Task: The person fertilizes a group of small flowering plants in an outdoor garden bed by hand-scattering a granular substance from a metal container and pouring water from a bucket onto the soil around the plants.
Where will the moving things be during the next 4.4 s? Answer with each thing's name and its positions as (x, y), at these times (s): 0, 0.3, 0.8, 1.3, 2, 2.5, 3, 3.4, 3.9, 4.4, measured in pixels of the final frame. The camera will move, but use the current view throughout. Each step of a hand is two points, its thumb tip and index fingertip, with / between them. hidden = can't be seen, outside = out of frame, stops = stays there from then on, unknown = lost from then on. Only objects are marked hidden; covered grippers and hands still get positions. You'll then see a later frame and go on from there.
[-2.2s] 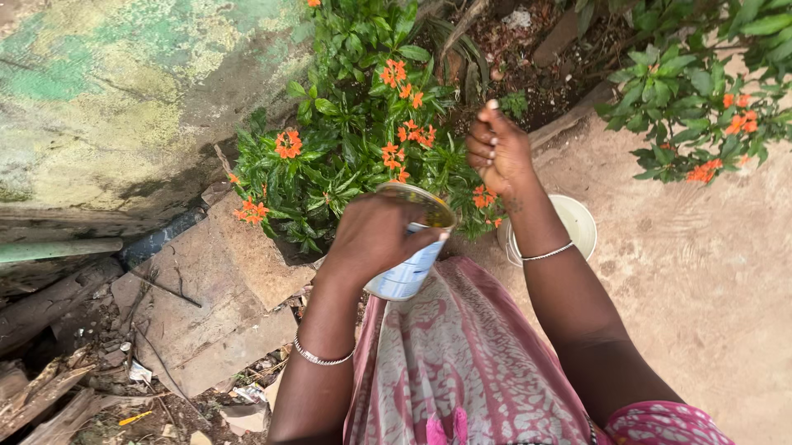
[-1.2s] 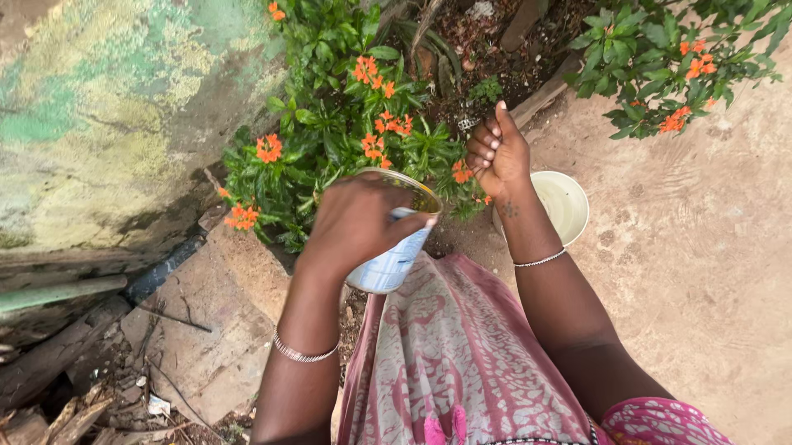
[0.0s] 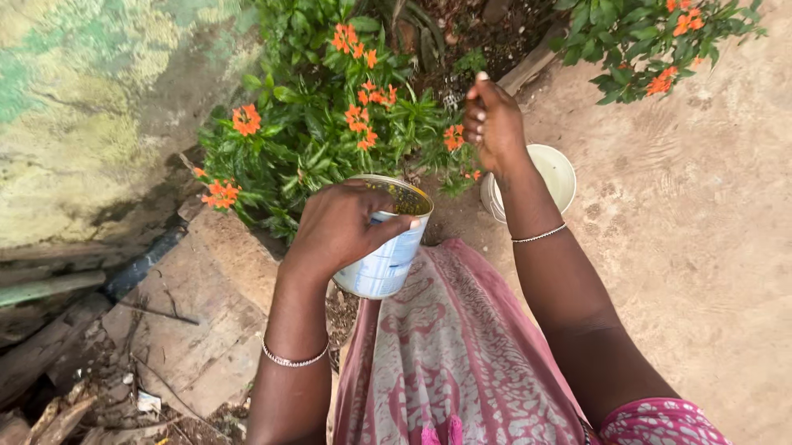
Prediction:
blue and white tin can: (381, 241) (435, 247) (397, 225) (392, 249) (426, 238) (372, 238) (413, 271) (413, 231) (379, 248) (400, 250)
left hand: (412, 226)/(387, 214) (477, 231)/(456, 217) (418, 225)/(384, 217) (417, 239)/(391, 227) (476, 207)/(450, 197) (397, 223)/(376, 209) (451, 243)/(438, 235) (446, 222)/(437, 204) (400, 229)/(372, 217) (438, 221)/(419, 205)
right hand: (481, 78)/(473, 97) (490, 128)/(482, 145) (466, 63)/(451, 72) (445, 100)/(458, 124) (452, 120)/(450, 137) (410, 104)/(414, 127) (464, 129)/(461, 154) (436, 121)/(425, 133) (459, 94)/(467, 102) (451, 111)/(450, 132)

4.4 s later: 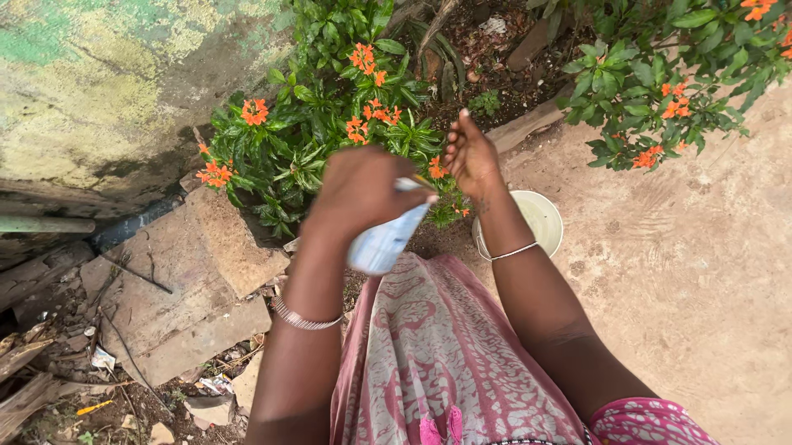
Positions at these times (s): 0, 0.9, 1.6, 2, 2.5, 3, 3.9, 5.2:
blue and white tin can: (389, 225) (330, 210) (383, 198) (309, 174) (350, 201) (282, 182) (289, 137) (404, 118)
left hand: (431, 203)/(415, 186) (354, 187)/(334, 168) (421, 181)/(406, 166) (347, 153)/(341, 132) (396, 183)/(380, 162) (326, 156)/(303, 134) (285, 132)/(272, 129) (315, 103)/(334, 96)
right hand: (464, 112)/(458, 132) (405, 60)/(417, 70) (431, 107)/(423, 126) (443, 42)/(436, 72) (430, 104)/(426, 126) (415, 15)/(396, 31) (387, 47)/(386, 54) (440, 131)/(456, 65)

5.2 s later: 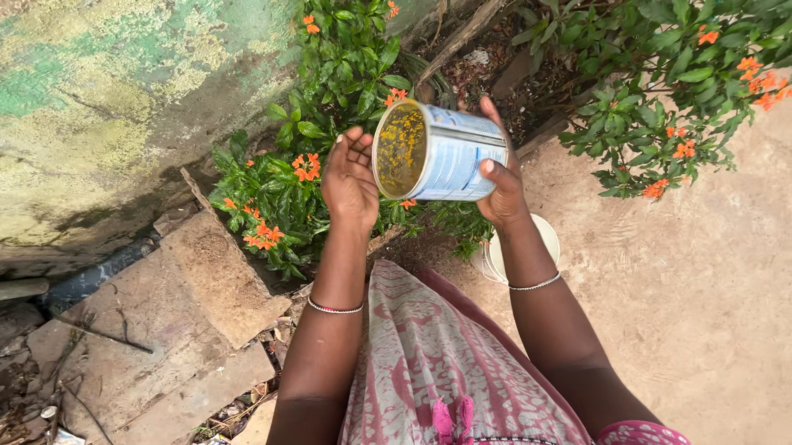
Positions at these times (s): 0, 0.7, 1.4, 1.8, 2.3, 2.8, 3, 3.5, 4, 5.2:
blue and white tin can: (439, 152) (449, 144) (453, 143) (445, 145) (462, 123) (464, 108) (436, 105) (392, 107) (356, 105) (450, 147)
left hand: (339, 139)/(356, 132) (347, 140)/(360, 151) (351, 143)/(365, 154) (353, 145)/(366, 155) (362, 123)/(370, 153) (339, 120)/(322, 113) (339, 110)/(337, 107) (343, 124)/(361, 118) (318, 117)/(332, 109) (347, 155)/(324, 133)
right hand: (484, 165)/(481, 101) (487, 168)/(503, 70) (480, 178)/(506, 79) (468, 183)/(495, 80) (492, 152)/(527, 55) (493, 133)/(531, 46) (456, 130)/(493, 41) (414, 137)/(439, 30) (380, 150)/(404, 32) (460, 159)/(507, 109)

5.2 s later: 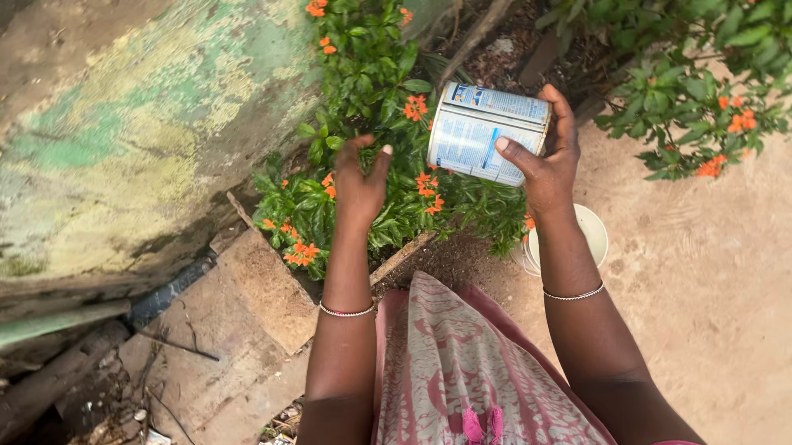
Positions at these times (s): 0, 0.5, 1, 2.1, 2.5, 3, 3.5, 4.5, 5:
blue and white tin can: (489, 133) (528, 180) (640, 261) (745, 189) (725, 176) (740, 219) (699, 261) (583, 248) (568, 256)
left hand: (386, 153)/(363, 135) (507, 175)/(483, 161) (660, 263)/(629, 217) (748, 209)/(747, 162) (734, 196)/(723, 151) (741, 237)/(722, 208) (702, 274)/(677, 249) (604, 277)/(573, 256) (601, 273)/(569, 259)
right hand: (501, 144)/(545, 90) (567, 202)/(580, 182) (645, 298)/(696, 228) (746, 215)/(760, 206) (730, 198)/(742, 184) (754, 237)/(762, 222) (714, 272)/(716, 253) (589, 255)/(597, 252) (574, 255)/(577, 252)

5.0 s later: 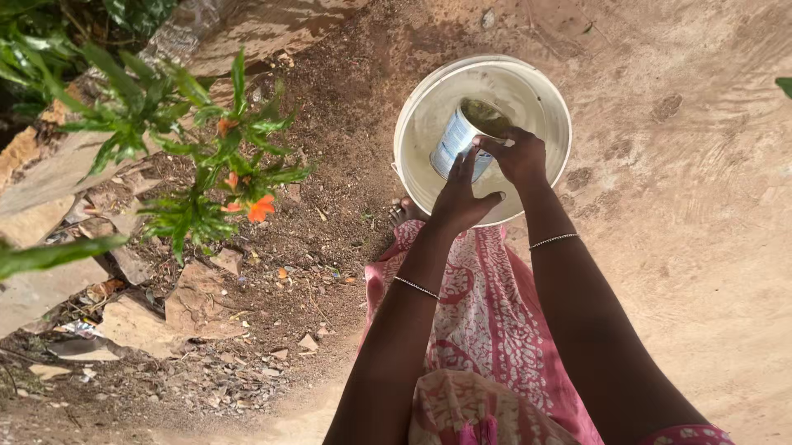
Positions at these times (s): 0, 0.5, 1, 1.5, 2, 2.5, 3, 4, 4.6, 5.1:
blue and white tin can: (469, 141) (477, 127) (481, 151) (507, 185) (525, 392) hidden hidden hidden hidden hidden
left hand: (501, 200)/(467, 147) (493, 204)/(463, 159) (485, 202)/(457, 156) (488, 242)/(452, 173) outside/(485, 333) unknown
right hand: (478, 143)/(495, 133) (481, 133)/(500, 130) (492, 146)/(507, 152) (509, 207)/(531, 193) (546, 434)/(592, 397) unknown

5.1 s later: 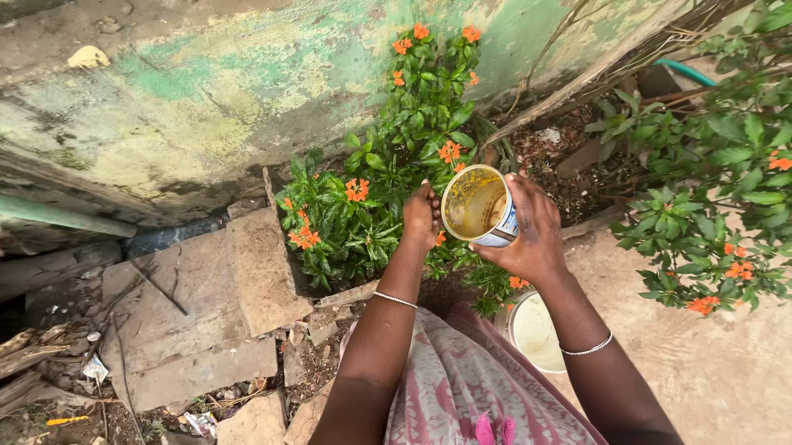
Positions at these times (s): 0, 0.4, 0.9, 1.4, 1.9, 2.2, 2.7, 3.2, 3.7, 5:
blue and white tin can: (480, 206) (480, 195) (492, 184) (475, 181) (407, 164) (403, 165) (374, 169) (332, 136) (365, 123) (357, 161)
left hand: (426, 182)/(431, 196) (433, 177)/(438, 192) (432, 157)/(432, 176) (407, 161)/(392, 164) (369, 142)/(373, 153) (331, 136)/(325, 152) (309, 163)/(294, 162) (302, 117)/(318, 121) (280, 90)/(262, 90) (301, 159)/(300, 176)
right hand: (474, 247)/(512, 176) (475, 234)/(501, 167) (483, 223)/(525, 159) (469, 222)/(504, 154) (411, 204)/(421, 135) (404, 206)/(421, 133) (383, 209)/(384, 136) (347, 176)/(330, 99) (374, 171)/(384, 86) (371, 201)/(363, 128)

